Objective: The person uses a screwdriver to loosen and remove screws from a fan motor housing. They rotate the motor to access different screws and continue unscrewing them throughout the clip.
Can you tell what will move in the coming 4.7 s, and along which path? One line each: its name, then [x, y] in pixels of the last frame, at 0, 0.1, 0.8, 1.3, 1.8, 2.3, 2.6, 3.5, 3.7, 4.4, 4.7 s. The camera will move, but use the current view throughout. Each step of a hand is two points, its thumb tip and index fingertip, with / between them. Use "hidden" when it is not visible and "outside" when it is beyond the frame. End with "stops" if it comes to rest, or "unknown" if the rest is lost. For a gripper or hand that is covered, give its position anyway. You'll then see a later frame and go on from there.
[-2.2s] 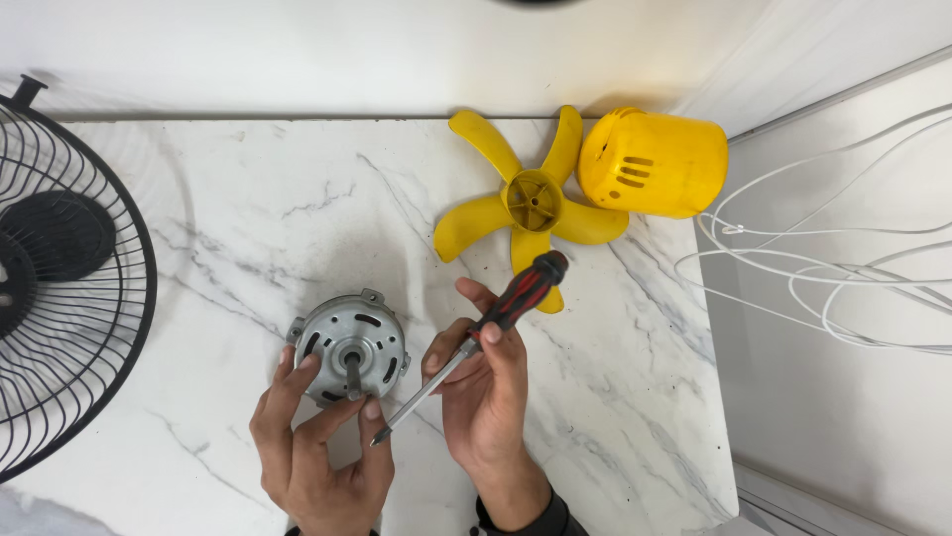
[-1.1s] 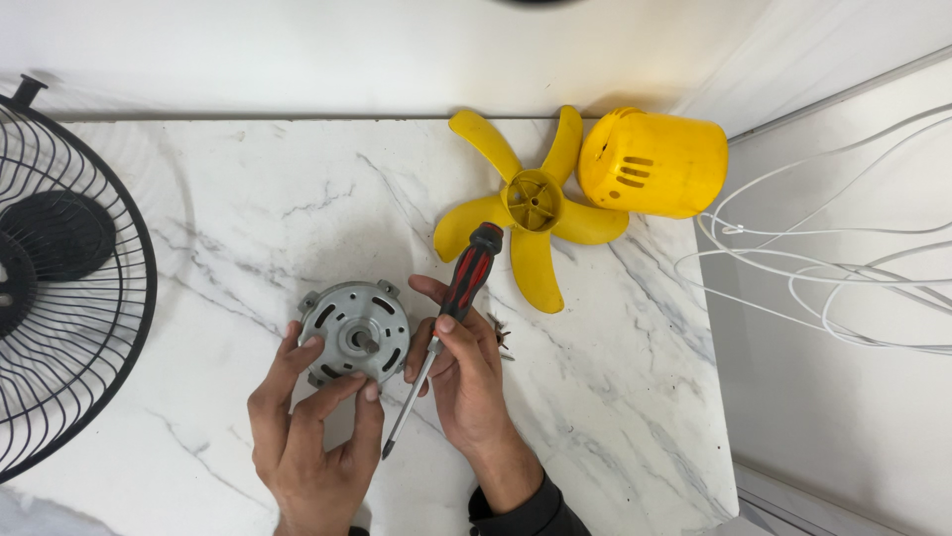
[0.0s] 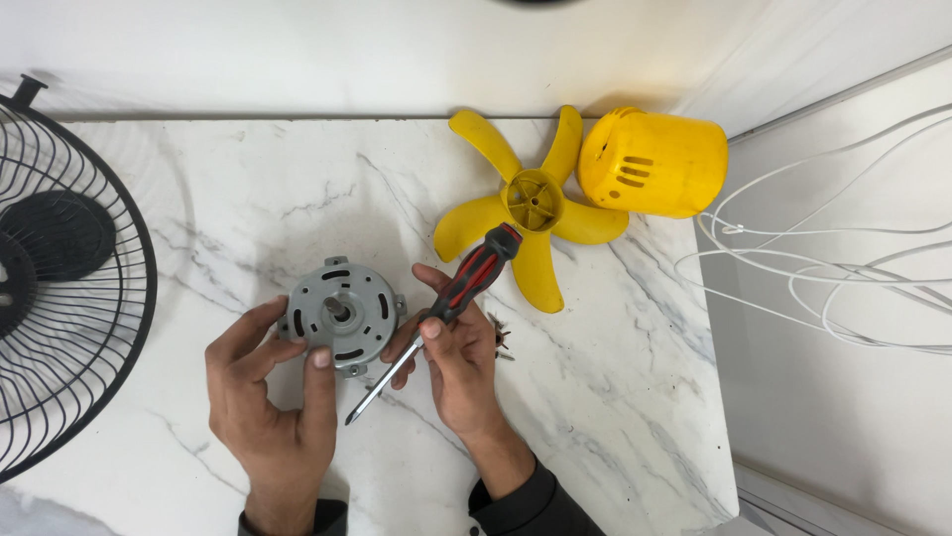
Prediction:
red and black screwdriver: [437, 319] [440, 315] [478, 327] [508, 328] [469, 329] [471, 327] [444, 334] [393, 297] stops
small metal screw: [373, 390] [373, 390] [373, 390] [373, 390] [373, 390] [376, 402] [378, 410] [339, 404] [349, 407] [372, 351] [386, 337]
left hand: [322, 340]/[290, 334] [310, 340]/[287, 340] [375, 358]/[283, 311] [343, 357]/[264, 311] [337, 414]/[321, 427] [377, 404]/[367, 400] [375, 415]/[368, 405] [345, 405]/[320, 396] [354, 401]/[335, 391] [309, 390]/[283, 367] [359, 377]/[337, 351]
right hand: [430, 321]/[414, 270] [431, 321]/[418, 270] [464, 330]/[460, 283] [490, 323]/[491, 283] [429, 331]/[428, 309] [432, 325]/[430, 300] [415, 333]/[439, 283] [377, 364]/[386, 338] [346, 402]/[354, 388] [379, 362]/[379, 354] [392, 346]/[392, 339]

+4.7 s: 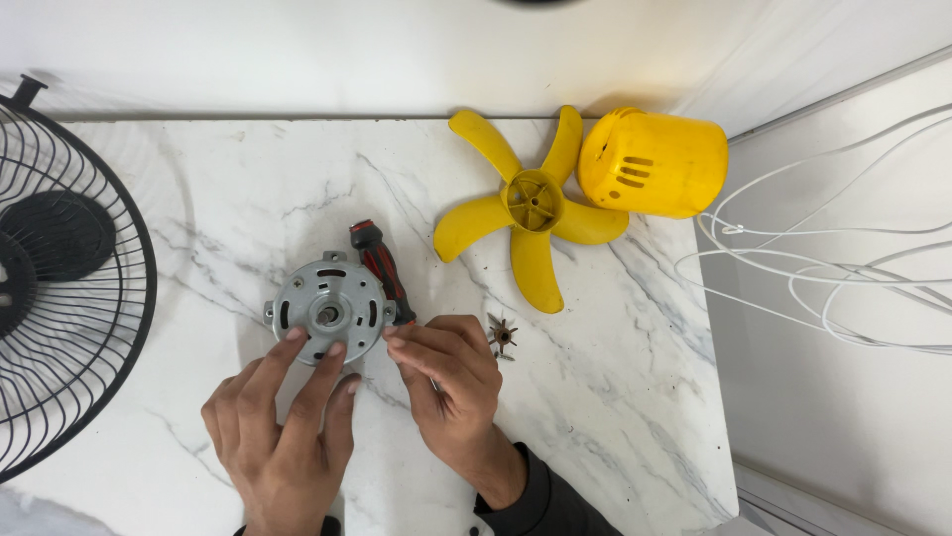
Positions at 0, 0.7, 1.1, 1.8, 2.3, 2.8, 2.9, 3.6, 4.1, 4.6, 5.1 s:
red and black screwdriver: [399, 304] [399, 304] [399, 304] [398, 311] [417, 304] [439, 294] [450, 291] [481, 303] [484, 331] [467, 375] [479, 372]
small metal screw: [387, 339] [357, 348] [355, 355] hidden hidden hidden hidden [370, 357] stops
left hand: [359, 379]/[337, 353] [331, 379]/[337, 352] [349, 367]/[336, 348] [371, 353]/[356, 338] [367, 357]/[354, 342] [371, 356]/[347, 341] [369, 356]/[346, 340] [380, 361]/[361, 342] stops
right hand: [392, 348]/[393, 341] [363, 352]/[358, 343] [382, 359]/[359, 351] [387, 339]/[412, 277] [411, 323]/[425, 283] [449, 319]/[447, 262] [451, 315]/[470, 260] [461, 342]/[507, 287] [455, 359]/[506, 292] [429, 389]/[452, 340] [430, 385]/[477, 329]

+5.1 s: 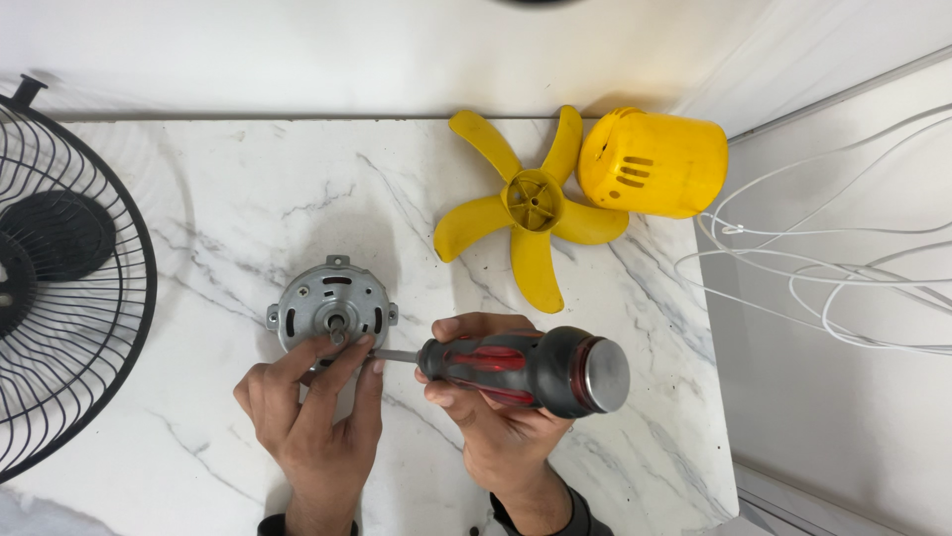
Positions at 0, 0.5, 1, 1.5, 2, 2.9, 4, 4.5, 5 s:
red and black screwdriver: [483, 365] [491, 359] [487, 365] [458, 382] [413, 418] [436, 430] [417, 423] [413, 431] [375, 434]
right hand: [431, 382]/[478, 326] [432, 376]/[478, 330] [424, 381]/[474, 336] [417, 404]/[418, 359] [391, 386]/[393, 344] [375, 390]/[392, 360] [365, 393]/[379, 361] [360, 386]/[377, 360] [365, 372]/[363, 353]

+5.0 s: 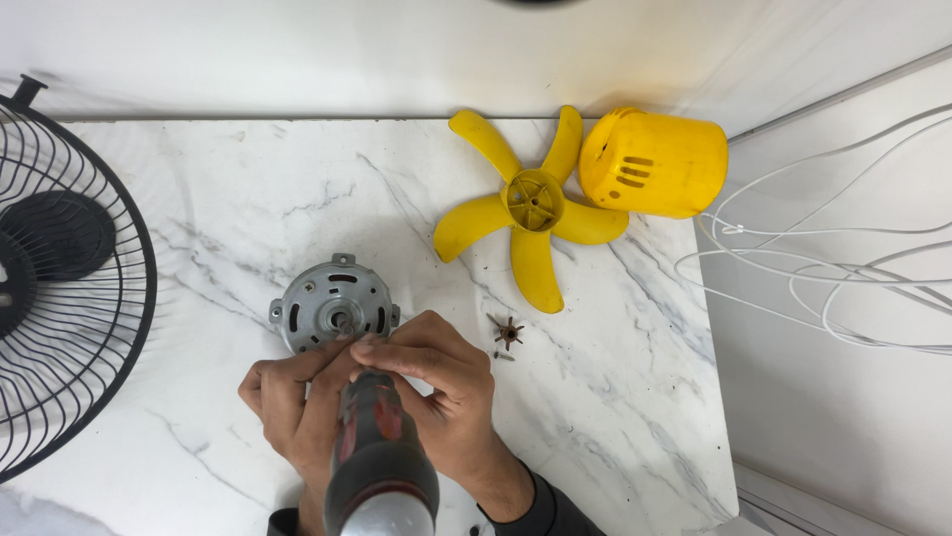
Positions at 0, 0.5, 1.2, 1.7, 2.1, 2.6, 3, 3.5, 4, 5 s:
grey metal fan motor: [336, 314] [336, 314] [334, 314] [333, 316] [333, 316] [331, 317] [333, 316] [332, 317] [337, 315] [302, 328]
red and black screwdriver: [375, 432] [370, 439] [389, 425] [409, 417] [398, 429] [450, 390] [441, 432] [451, 411] [475, 379] [489, 301]
left hand: [382, 369]/[360, 347] [377, 365]/[358, 357] [377, 361]/[361, 348] [367, 355]/[352, 353] [367, 365]/[352, 353] [371, 357]/[342, 346] [376, 359]/[351, 352] [369, 365]/[354, 358] [400, 343]/[266, 287] [346, 339]/[274, 307]
right hand: [365, 370]/[364, 351] [359, 372]/[357, 354] [352, 374]/[374, 352] [349, 383]/[362, 354] [345, 386]/[353, 353] [364, 387]/[378, 360] [348, 393]/[377, 366] [390, 442]/[437, 316] [424, 400]/[451, 315] [478, 315]/[502, 247]

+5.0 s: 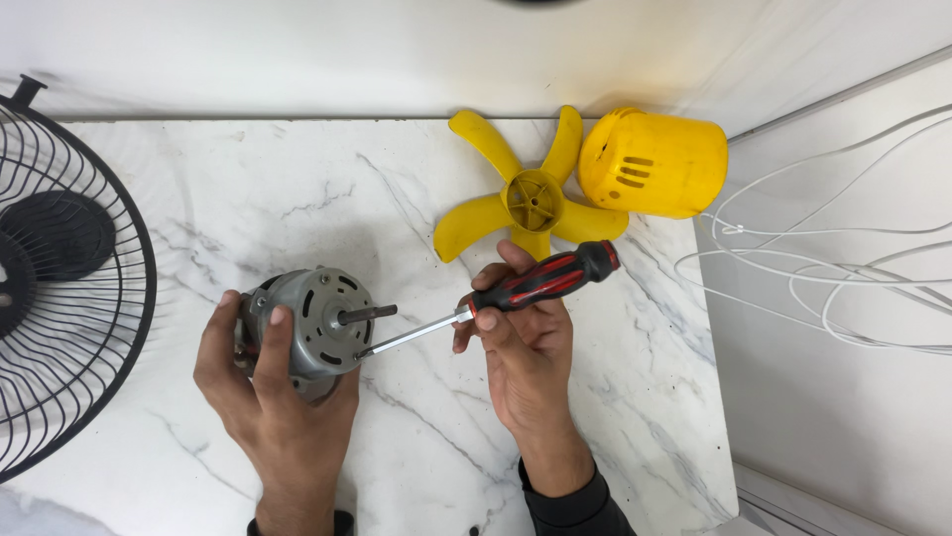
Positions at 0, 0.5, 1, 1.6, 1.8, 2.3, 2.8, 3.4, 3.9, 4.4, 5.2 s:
grey metal fan motor: [305, 328] [294, 317] [288, 307] [291, 312] [290, 311] [278, 301] stops
red and black screwdriver: [491, 301] [483, 309] [477, 302] [478, 311] [475, 307] [467, 306] stops
small metal screw: [359, 354] [349, 342] [355, 332] [354, 343] [354, 340] [347, 329] [346, 334] [344, 337] stops
left hand: [348, 339]/[277, 307] [324, 344]/[287, 302] [323, 359]/[303, 304] [366, 349]/[297, 313] [367, 345]/[295, 311] [355, 337]/[283, 301] [355, 339]/[283, 305] [354, 337]/[281, 305] [343, 344]/[281, 311] [339, 340]/[279, 310] [276, 366]/[282, 308]
right hand: [481, 315]/[505, 248] [471, 322]/[597, 249] [560, 292]/[554, 236] [545, 303]/[595, 249] [534, 303]/[572, 247] [526, 296]/[546, 262] [507, 297]/[544, 241] [499, 298]/[542, 243] [500, 307]/[548, 244] stops

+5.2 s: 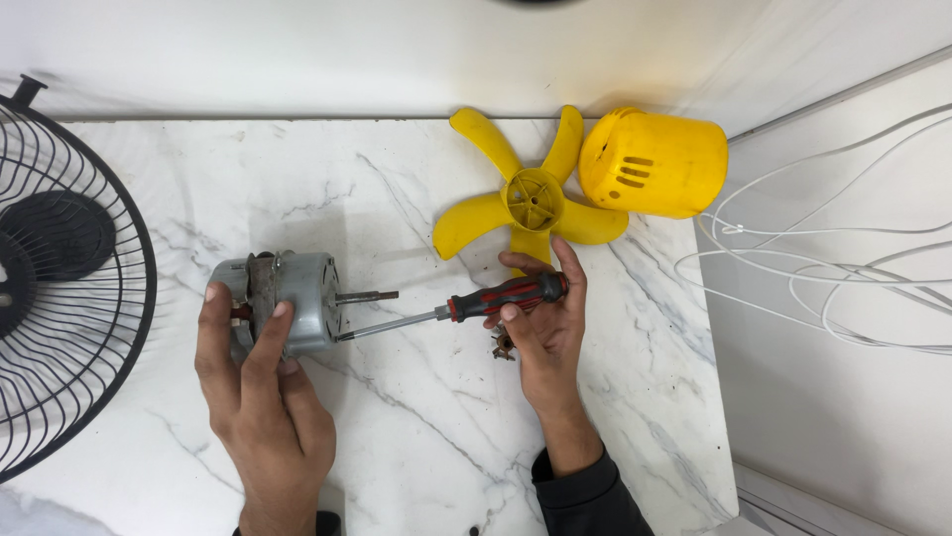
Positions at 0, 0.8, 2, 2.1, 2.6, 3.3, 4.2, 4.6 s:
left hand: [276, 365]/[282, 307] [311, 364]/[281, 311] [314, 364]/[281, 311] [312, 365]/[282, 312] [313, 365]/[280, 312] [313, 365]/[281, 312] [321, 363]/[284, 315] [321, 362]/[283, 314]
right hand: [505, 307]/[555, 245] [515, 298]/[549, 246] [505, 315]/[559, 254] [503, 309]/[556, 251] [503, 309]/[561, 253] [500, 314]/[560, 256] [504, 320]/[562, 264] [501, 322]/[565, 264]

